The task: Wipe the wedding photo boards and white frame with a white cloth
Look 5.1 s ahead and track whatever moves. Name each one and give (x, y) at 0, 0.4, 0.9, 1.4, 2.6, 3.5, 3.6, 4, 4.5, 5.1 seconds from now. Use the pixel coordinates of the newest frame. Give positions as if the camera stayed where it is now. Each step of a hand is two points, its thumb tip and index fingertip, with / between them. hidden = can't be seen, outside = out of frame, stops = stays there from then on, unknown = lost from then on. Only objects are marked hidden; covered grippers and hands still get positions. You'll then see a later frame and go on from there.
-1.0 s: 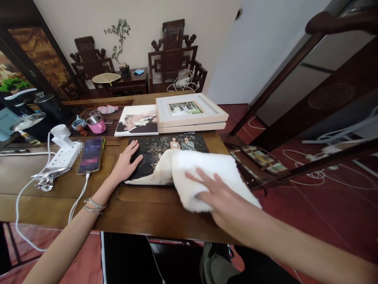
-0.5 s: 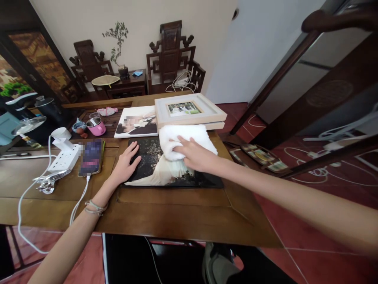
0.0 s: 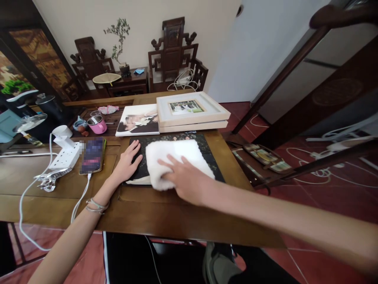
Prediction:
white fluffy cloth: (177, 163) (174, 161) (167, 143) (173, 182) (152, 140) (203, 173) (199, 159) (209, 156) (202, 139) (210, 176)
right hand: (183, 184)/(160, 179) (174, 184)/(156, 177) (166, 160)/(152, 155) (174, 204)/(155, 200) (149, 141)/(137, 142) (213, 193)/(193, 193) (211, 183)/(191, 183) (217, 177)/(199, 179) (210, 155)/(192, 156) (224, 200)/(203, 201)

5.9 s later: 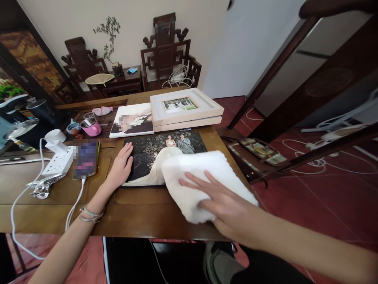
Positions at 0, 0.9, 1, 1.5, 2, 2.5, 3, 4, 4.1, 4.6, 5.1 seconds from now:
white fluffy cloth: (206, 185) (178, 158) (175, 143) (178, 191) (165, 150) (160, 149) (167, 190) (173, 167) (170, 154) (146, 138) (203, 157)
right hand: (219, 212)/(197, 213) (184, 178)/(167, 178) (178, 160)/(161, 158) (174, 217)/(157, 208) (161, 169)/(147, 163) (157, 165)/(142, 159) (159, 222)/(148, 210) (176, 190)/(157, 186) (171, 171)/(154, 168) (144, 143)/(137, 149) (208, 178)/(188, 177)

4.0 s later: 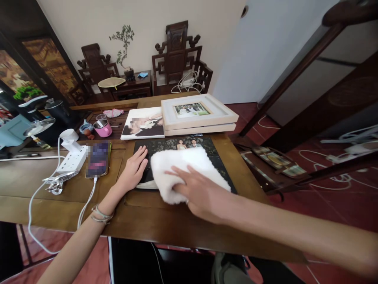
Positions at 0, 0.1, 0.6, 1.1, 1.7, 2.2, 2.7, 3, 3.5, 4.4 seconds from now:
white fluffy cloth: (186, 173) (183, 159) (159, 142) (218, 164) (213, 143) (213, 161) (221, 185) (205, 164) (193, 188) (182, 173)
right hand: (189, 196)/(169, 191) (184, 177)/(166, 173) (157, 147)/(150, 152) (223, 187)/(201, 184) (220, 162)/(201, 160) (225, 182)/(204, 181) (230, 212)/(214, 214) (215, 186)/(194, 185) (201, 213)/(182, 211) (189, 197)/(172, 195)

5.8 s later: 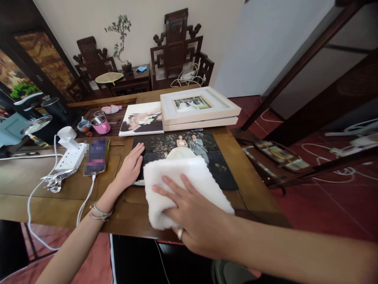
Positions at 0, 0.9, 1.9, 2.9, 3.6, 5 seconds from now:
white fluffy cloth: (184, 192) (176, 186) hidden (195, 162) (210, 144) hidden

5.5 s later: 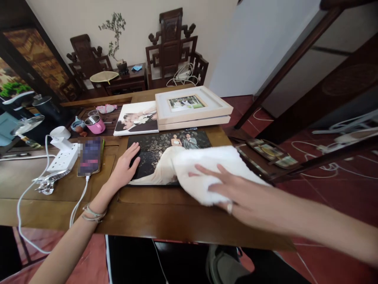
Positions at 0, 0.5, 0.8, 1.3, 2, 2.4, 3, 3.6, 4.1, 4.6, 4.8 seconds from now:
white fluffy cloth: (217, 174) (198, 144) (203, 161) (185, 146) (180, 171) (172, 142) (167, 148) (176, 192) (160, 156) (182, 158) (167, 148)
left hand: (141, 158)/(143, 147) (140, 158)/(143, 147) (141, 158)/(143, 147) (140, 158)/(143, 147) (139, 157)/(143, 147) (138, 157)/(142, 147) (138, 158)/(143, 147) (138, 158)/(143, 148) (131, 154)/(136, 140) (139, 157)/(143, 148) (140, 159)/(142, 148)
right hand: (219, 201)/(211, 205) (192, 152)/(186, 156) (201, 186)/(195, 190) (178, 154)/(170, 155) (176, 194)/(163, 192) (161, 159)/(153, 153) (155, 159)/(148, 156) (173, 221)/(155, 211) (151, 176)/(141, 172) (177, 175)/(166, 175) (151, 144)/(149, 145)

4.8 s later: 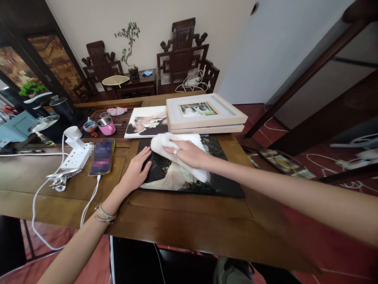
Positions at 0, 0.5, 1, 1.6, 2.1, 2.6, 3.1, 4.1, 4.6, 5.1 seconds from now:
white fluffy cloth: (180, 153) (189, 147) (221, 186) (225, 147) (224, 175) (225, 162) (213, 155) (188, 145) (184, 171) (183, 163)
right hand: (165, 148)/(161, 148) (175, 144)/(171, 145) (221, 210)/(205, 209) (218, 153)/(209, 154) (221, 192)/(207, 190) (219, 175)/(213, 177) (209, 170)/(202, 171) (174, 154)/(168, 152) (178, 194)/(165, 188) (174, 183)/(162, 177)

